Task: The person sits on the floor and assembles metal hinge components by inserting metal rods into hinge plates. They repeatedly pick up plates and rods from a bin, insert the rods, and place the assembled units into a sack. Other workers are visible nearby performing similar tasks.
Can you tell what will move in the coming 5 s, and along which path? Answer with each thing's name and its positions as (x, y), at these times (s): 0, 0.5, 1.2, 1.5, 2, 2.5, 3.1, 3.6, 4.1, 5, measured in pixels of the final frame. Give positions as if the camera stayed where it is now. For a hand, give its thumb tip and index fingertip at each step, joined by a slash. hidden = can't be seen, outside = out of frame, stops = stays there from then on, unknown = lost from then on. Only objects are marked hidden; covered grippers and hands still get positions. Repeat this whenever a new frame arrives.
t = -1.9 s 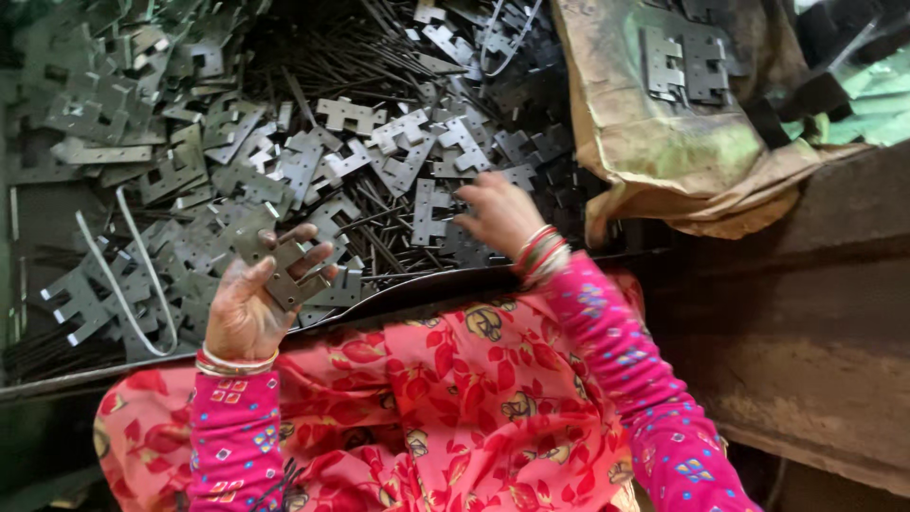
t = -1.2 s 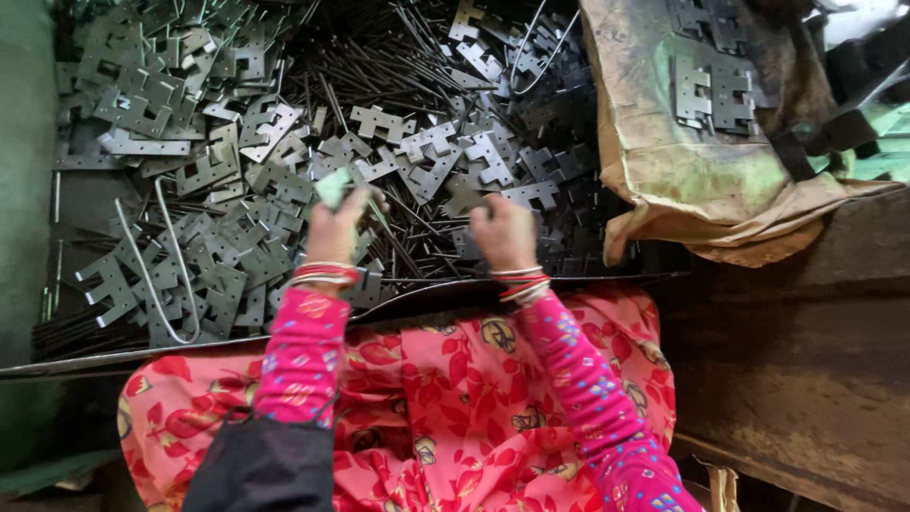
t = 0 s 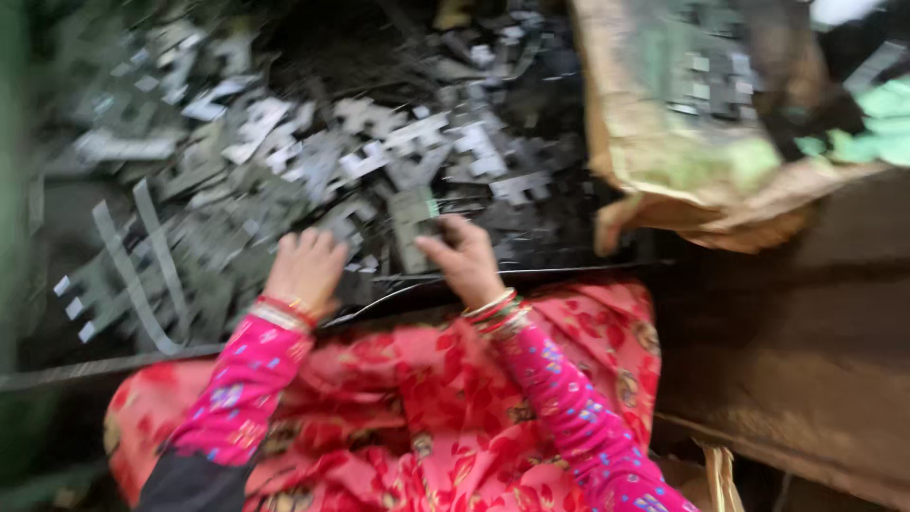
notched metal hinge plate: (414, 228) (687, 72) (672, 79) (672, 79) (672, 79) (672, 79) (672, 79) (672, 79) hidden hidden
notched metal hinge plate: (424, 225) (679, 75) (681, 85) (681, 85) hidden hidden hidden hidden hidden hidden
notched metal hinge plate: hidden (281, 224) (351, 242) (455, 261) (463, 248) (377, 245) (400, 238) (579, 111) (690, 106) (690, 106)
notched metal hinge plate: hidden hidden (508, 217) (510, 224) (544, 219) (454, 188) (416, 232) (584, 114) (718, 92) (718, 92)
thin metal rod: hidden hidden hidden hidden hidden (391, 270) (416, 232) hidden hidden hidden
notched metal hinge plate: hidden hidden hidden hidden hidden hidden hidden (288, 254) (270, 237) (433, 212)
left hand: (333, 303)/(336, 256) (257, 217)/(265, 213) (365, 257)/(360, 250) (450, 267)/(460, 248) (469, 253)/(467, 243) (367, 211)/(398, 215) (382, 201)/(407, 212) (283, 228)/(272, 243) (257, 233)/(263, 231) (422, 214)/(422, 211)
right hand: (419, 240)/(419, 223) (663, 76)/(670, 69) (521, 252)/(529, 218) (537, 224)/(538, 217) (546, 204)/(553, 204) (447, 184)/(459, 182) (423, 242)/(417, 231) (588, 136)/(599, 120) (660, 149)/(675, 134) (506, 208)/(514, 201)

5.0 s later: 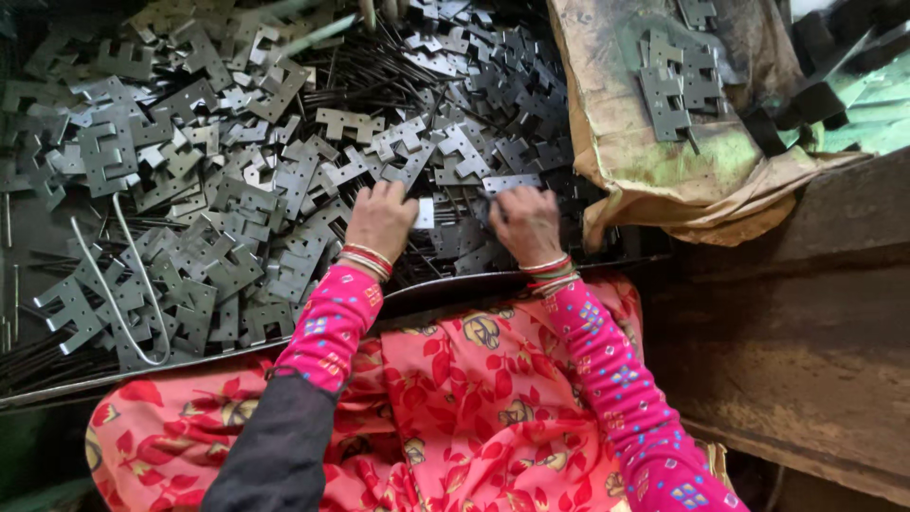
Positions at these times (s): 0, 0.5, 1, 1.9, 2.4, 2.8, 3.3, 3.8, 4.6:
notched metal hinge plate: (418, 213) (325, 246) (359, 268) (555, 101) (627, 53) hidden hidden hidden hidden
notched metal hinge plate: (486, 213) (468, 207) (378, 243) (567, 103) (664, 56) hidden hidden hidden hidden
notched metal hinge plate: hidden hidden hidden (315, 230) (271, 266) (354, 232) (431, 236) (369, 222) (296, 224)
notched metal hinge plate: hidden hidden hidden hidden hidden (492, 209) (525, 198) (525, 190) (468, 198)
left hand: (406, 216)/(407, 213) (323, 214)/(342, 210) (321, 225)/(363, 219) (288, 211)/(290, 198) (257, 264)/(265, 229) (367, 242)/(363, 235) (410, 250)/(417, 240) (391, 237)/(387, 227) (293, 212)/(317, 206)
right hand: (492, 208)/(500, 200) (481, 191)/(478, 194) (389, 247)/(391, 223) (573, 124)/(577, 109) (559, 134)/(563, 130) (491, 228)/(506, 207) (523, 193)/(529, 182) (536, 188)/(533, 184) (470, 197)/(476, 176)

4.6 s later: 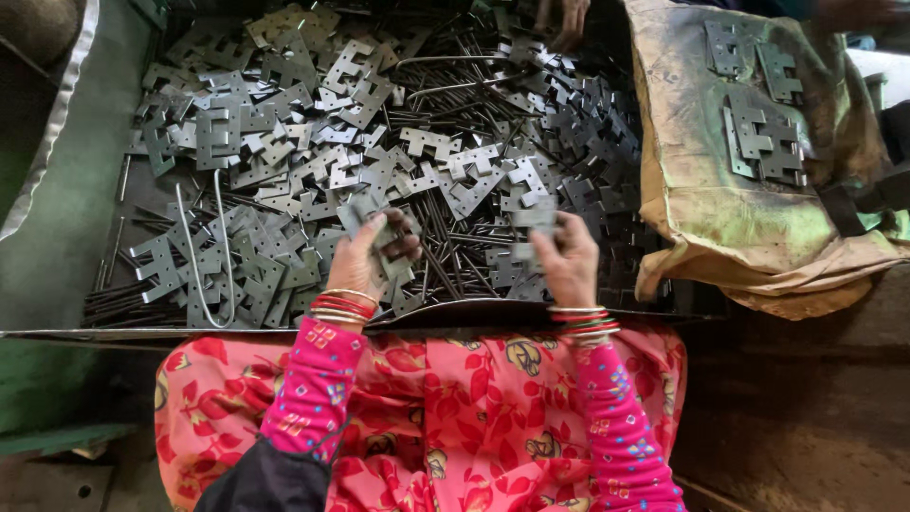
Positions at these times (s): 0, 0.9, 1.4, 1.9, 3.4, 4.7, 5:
notched metal hinge plate: (375, 228) (458, 257) (605, 157) (740, 125) hidden hidden hidden
notched metal hinge plate: (535, 232) (471, 253) (623, 158) (772, 130) hidden hidden hidden
notched metal hinge plate: hidden hidden (340, 233) (350, 259) (473, 262) (496, 252) (383, 189)
left hand: (375, 217)/(397, 215) (385, 243)/(360, 232) (306, 219)/(310, 211) (329, 242)/(354, 235) (456, 264)/(460, 256) (485, 255)/(487, 249) (416, 210)/(416, 207)
right hand: (536, 231)/(544, 212) (476, 264)/(473, 253) (615, 190)/(629, 183) (719, 158)/(749, 155) (535, 262)/(540, 254) (519, 240)/(553, 212) (515, 233)/(545, 225)

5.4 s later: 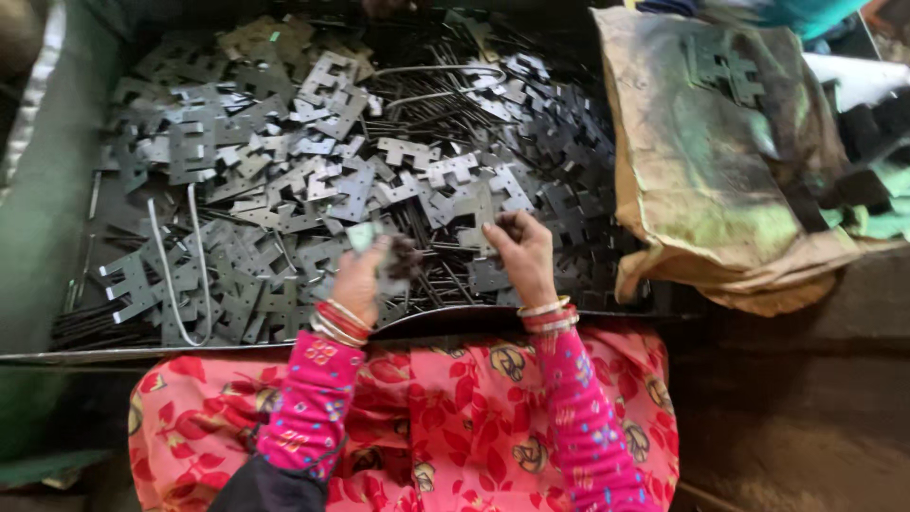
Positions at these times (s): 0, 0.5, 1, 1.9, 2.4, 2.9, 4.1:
notched metal hinge plate: (373, 249) (398, 274) (435, 268) (715, 135) stops
notched metal hinge plate: (481, 216) (431, 264) (449, 267) hidden hidden hidden hidden
notched metal hinge plate: hidden hidden hidden (313, 250) (392, 241) (447, 238) (377, 258)
notched metal hinge plate: hidden hidden hidden hidden (504, 273) (504, 273) (478, 263)
left hand: (384, 240)/(397, 237) (373, 242)/(407, 240) (362, 251)/(352, 258) (297, 248)/(311, 235) (408, 252)/(404, 244) (454, 248)/(447, 241) (387, 249)/(395, 237)
right hand: (485, 223)/(491, 222) (439, 269)/(449, 245) (453, 275)/(450, 257) (592, 208)/(605, 200) (516, 271)/(529, 242) (551, 229)/(562, 231) (487, 274)/(477, 251)

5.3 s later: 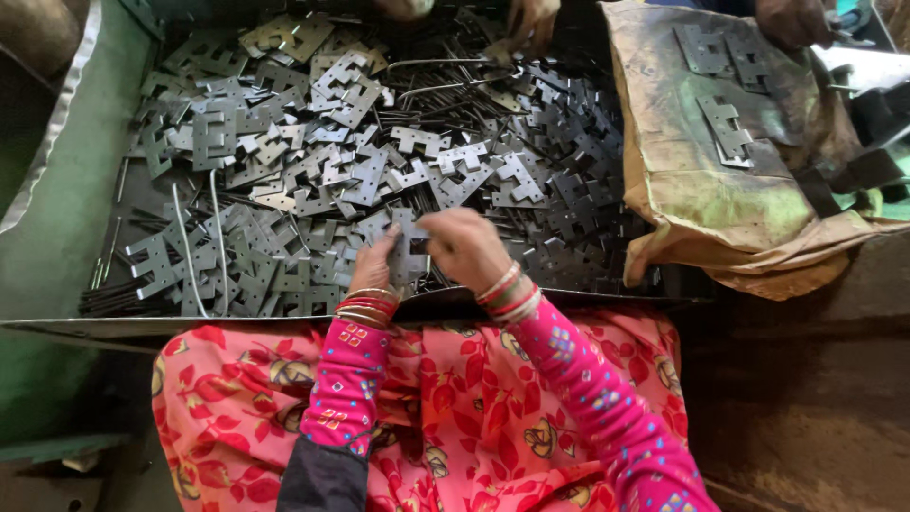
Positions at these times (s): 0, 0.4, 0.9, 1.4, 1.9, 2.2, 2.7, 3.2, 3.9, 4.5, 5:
notched metal hinge plate: (404, 245) (407, 249) (433, 239) (585, 150) (702, 137) (702, 137) (702, 137) (702, 137) hidden hidden hidden
notched metal hinge plate: (424, 238) (422, 244) (447, 236) (597, 153) (735, 139) (735, 139) (735, 139) (735, 139) hidden hidden hidden
notched metal hinge plate: hidden hidden (372, 234) (366, 230) (381, 220) (332, 237) (442, 253) (420, 229) (392, 250) (452, 232) (488, 223)
notched metal hinge plate: hidden hidden hidden hidden hidden (492, 256) (491, 247) (517, 243) (420, 252) (465, 230) (500, 225)
left hand: (390, 224)/(406, 229) (388, 224)/(405, 228) (376, 234)/(366, 224) (361, 233)/(348, 233) (377, 235)/(373, 226) (325, 224)/(346, 216) (425, 266)/(433, 250) (431, 226)/(424, 223) (372, 219)/(405, 218) (351, 284)/(351, 254) (341, 241)/(356, 231)
right hand: (433, 238)/(421, 224) (427, 232)/(435, 195) (455, 245)/(455, 231) (597, 177)/(603, 166) (653, 175)/(684, 163) (495, 266)/(498, 234) (488, 271)/(495, 242) (516, 240)/(524, 229) (413, 269)/(423, 242) (462, 246)/(470, 234) (494, 237)/(503, 224)

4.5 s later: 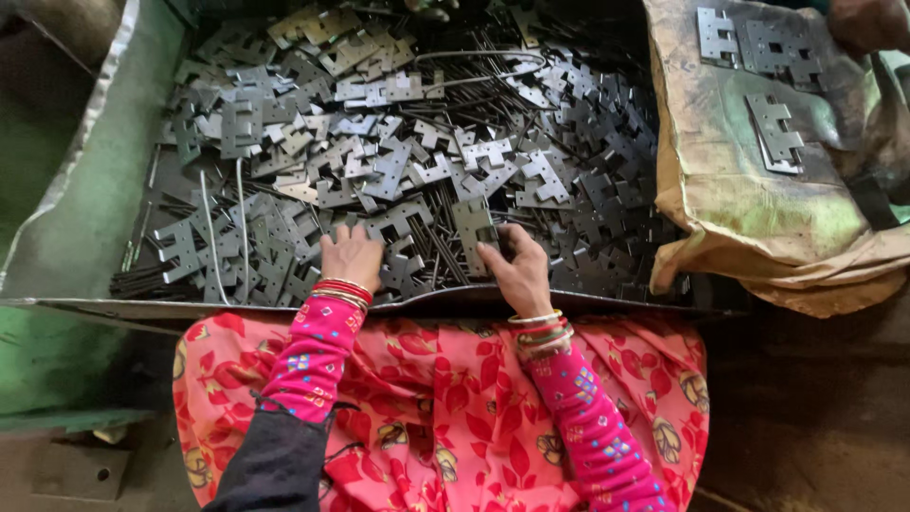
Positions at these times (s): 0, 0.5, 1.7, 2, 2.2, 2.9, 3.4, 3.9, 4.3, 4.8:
notched metal hinge plate: (473, 233) (509, 225) (810, 162) hidden hidden hidden hidden hidden hidden hidden
notched metal hinge plate: (486, 232) (522, 228) hidden hidden hidden hidden hidden hidden hidden hidden
notched metal hinge plate: hidden (362, 213) (353, 226) (356, 224) (358, 223) (366, 218) (416, 252) (423, 251) (533, 230) (531, 234)
notched metal hinge plate: hidden hidden hidden hidden hidden hidden (461, 221) (435, 246) (545, 233) (544, 236)
left hand: (372, 280)/(374, 251) (364, 238)/(379, 228) (382, 233)/(379, 234) (454, 263)/(427, 255) (507, 252)/(496, 233) (381, 229)/(374, 219) (403, 223)/(420, 228) (403, 222)/(428, 227) (473, 230)/(455, 211) (400, 195)/(394, 188)
right hand: (482, 248)/(491, 236) (515, 240)/(525, 227) (506, 276)/(512, 250) (490, 289)/(493, 246) (484, 274)/(483, 236) (520, 258)/(520, 252) (459, 251)/(467, 226) (435, 259)/(437, 241) (538, 241)/(547, 237) (538, 245)/(549, 238)

